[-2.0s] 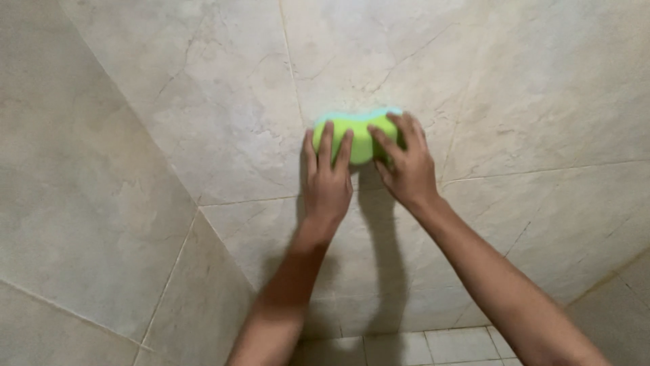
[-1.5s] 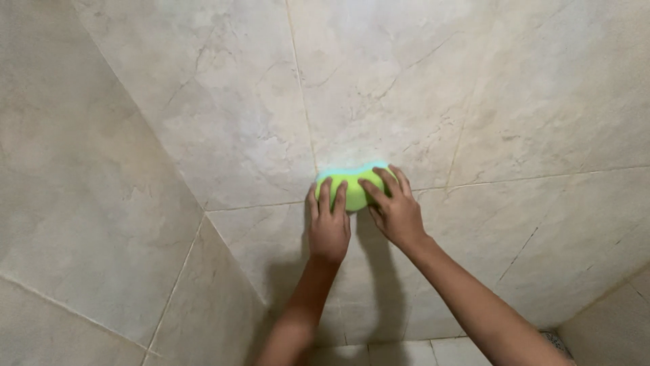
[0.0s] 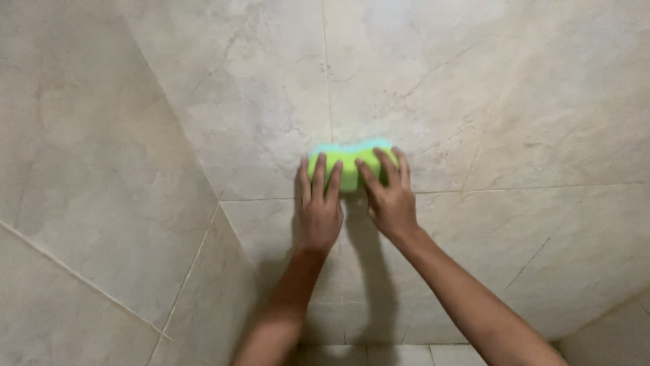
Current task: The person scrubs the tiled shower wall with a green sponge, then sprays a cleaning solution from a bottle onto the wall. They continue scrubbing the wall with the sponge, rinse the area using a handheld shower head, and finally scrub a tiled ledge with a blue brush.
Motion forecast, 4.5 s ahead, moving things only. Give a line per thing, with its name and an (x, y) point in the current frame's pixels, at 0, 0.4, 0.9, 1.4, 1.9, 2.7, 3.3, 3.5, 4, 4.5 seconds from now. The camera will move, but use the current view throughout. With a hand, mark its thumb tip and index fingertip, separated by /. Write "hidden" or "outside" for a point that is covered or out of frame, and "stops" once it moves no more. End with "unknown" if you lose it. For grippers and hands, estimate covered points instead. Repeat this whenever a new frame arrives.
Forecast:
green and blue sponge: (351, 165) (346, 144) (340, 202) (396, 143) (403, 193) (417, 214) (473, 213) (472, 208) (415, 191) (410, 186)
left hand: (332, 191)/(339, 162) (327, 177)/(342, 136) (331, 226)/(332, 199) (378, 173)/(389, 140) (382, 218)/(398, 192) (417, 241)/(411, 212) (468, 244)/(465, 209) (470, 240)/(466, 203) (412, 221)/(407, 189) (413, 211)/(403, 183)
right hand: (371, 185)/(356, 161) (366, 169)/(346, 139) (369, 220)/(340, 199) (426, 160)/(403, 136) (427, 212)/(408, 191) (423, 239)/(427, 211) (486, 232)/(491, 207) (489, 230)/(485, 205) (431, 212)/(423, 187) (425, 208)/(412, 182)

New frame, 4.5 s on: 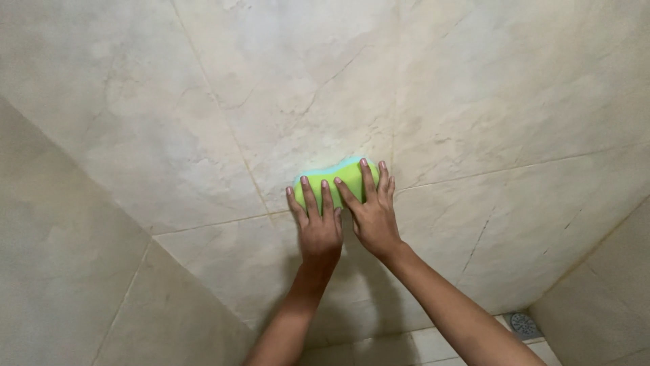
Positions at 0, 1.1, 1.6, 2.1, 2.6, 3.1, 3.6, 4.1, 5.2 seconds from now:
green and blue sponge: (335, 184) (370, 186) (305, 201) (388, 167) (443, 183) (462, 152) (472, 156) (462, 201) (400, 288)
left hand: (340, 208)/(326, 182) (348, 216)/(363, 184) (289, 241)/(292, 201) (376, 199)/(381, 165) (418, 220)/(441, 186) (431, 187)/(459, 150) (451, 183)/(473, 154) (458, 226)/(448, 187) (404, 312)/(389, 278)
right hand: (353, 203)/(335, 180) (387, 203)/(374, 181) (321, 218)/(305, 198) (408, 187)/(395, 162) (462, 205)/(454, 181) (482, 170)/(479, 145) (486, 177)/(486, 152) (475, 223)/(472, 188) (413, 313)/(414, 271)

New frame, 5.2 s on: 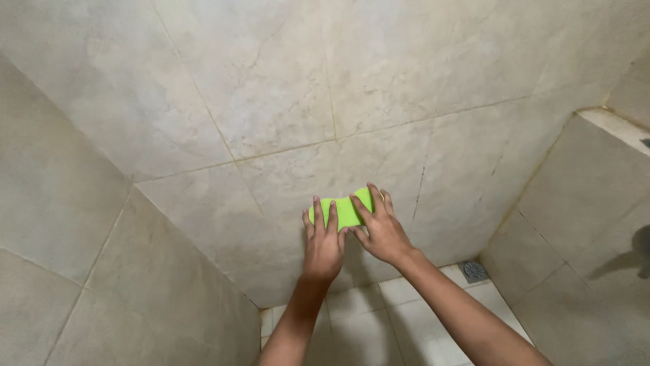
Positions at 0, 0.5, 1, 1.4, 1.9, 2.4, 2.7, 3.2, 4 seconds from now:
green and blue sponge: (342, 210) (363, 211) (483, 238) outside outside outside outside outside outside
left hand: (346, 229)/(334, 204) (365, 232)/(355, 206) (490, 263)/(487, 231) outside outside outside outside outside outside
right hand: (354, 229)/(352, 195) (373, 227)/(376, 198) (503, 262)/(520, 234) outside outside outside outside outside outside

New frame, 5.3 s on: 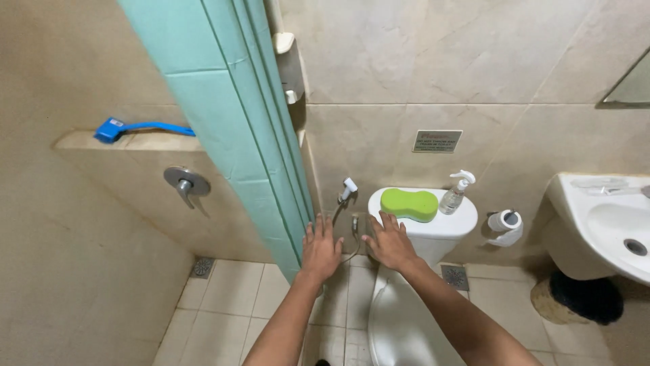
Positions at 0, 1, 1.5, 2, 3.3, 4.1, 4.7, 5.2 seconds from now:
white handheld sprayer with hose: (347, 190) (347, 190) (348, 176) (347, 174) (292, 225) outside outside outside
left hand: (341, 241)/(328, 218) (339, 201)/(331, 188) (348, 192)/(340, 184) (349, 189)/(346, 189) (309, 253)/(312, 247) outside outside outside
right hand: (364, 239)/(372, 216) (345, 201)/(349, 191) (348, 175)/(352, 166) (348, 168)/(349, 165) (275, 231)/(277, 232) outside outside outside

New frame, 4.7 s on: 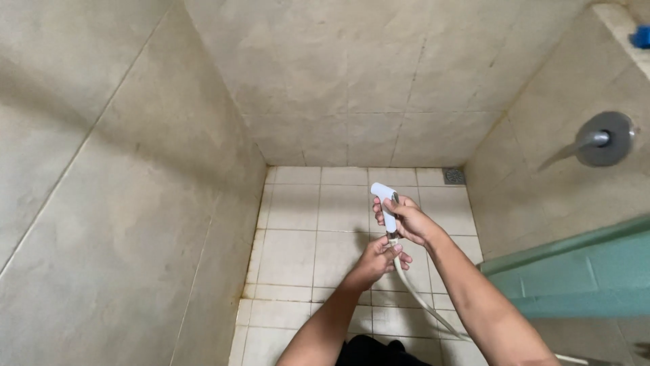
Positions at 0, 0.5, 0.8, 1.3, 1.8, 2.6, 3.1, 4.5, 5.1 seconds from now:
white handheld sprayer with hose: (387, 206) (430, 206) (438, 215) (431, 226) (404, 221) (482, 239) (524, 252) (402, 224) (447, 228)
left hand: (400, 246)/(405, 243) (440, 244)/(444, 241) (445, 250)/(451, 250) (440, 260)/(447, 260) (421, 255)/(424, 254) (483, 276)/(487, 277) (510, 289)/(515, 289) (417, 256)/(422, 253) (448, 263)/(454, 263)
right hand: (387, 199)/(376, 203) (430, 209)/(419, 202) (444, 217)/(428, 208) (435, 224)/(420, 220) (404, 218)/(394, 215) (481, 237)/(471, 232) (522, 250)/(512, 241) (404, 216)/(392, 221) (449, 225)/(436, 223)

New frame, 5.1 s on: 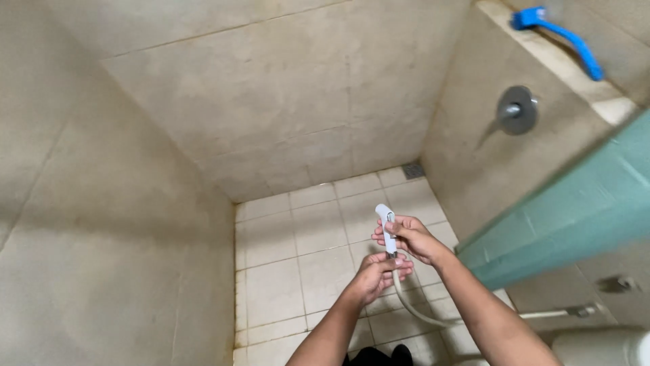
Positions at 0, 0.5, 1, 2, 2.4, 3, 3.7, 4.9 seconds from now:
white handheld sprayer with hose: (388, 228) (451, 242) (488, 244) (438, 228) (375, 232) (330, 249) (375, 237) (492, 254)
left hand: (398, 260)/(404, 258) (457, 277)/(460, 277) (490, 280)/(493, 281) (443, 264)/(448, 264) (390, 262)/(396, 262) (353, 272)/(359, 268) (394, 264)/(399, 262) (491, 287)/(498, 285)
right hand: (389, 224)/(379, 225) (460, 237)/(442, 232) (497, 239)/(478, 232) (440, 224)/(428, 221) (376, 229)/(367, 229) (328, 241)/(319, 247) (375, 232)/(365, 233) (492, 249)/(481, 244)

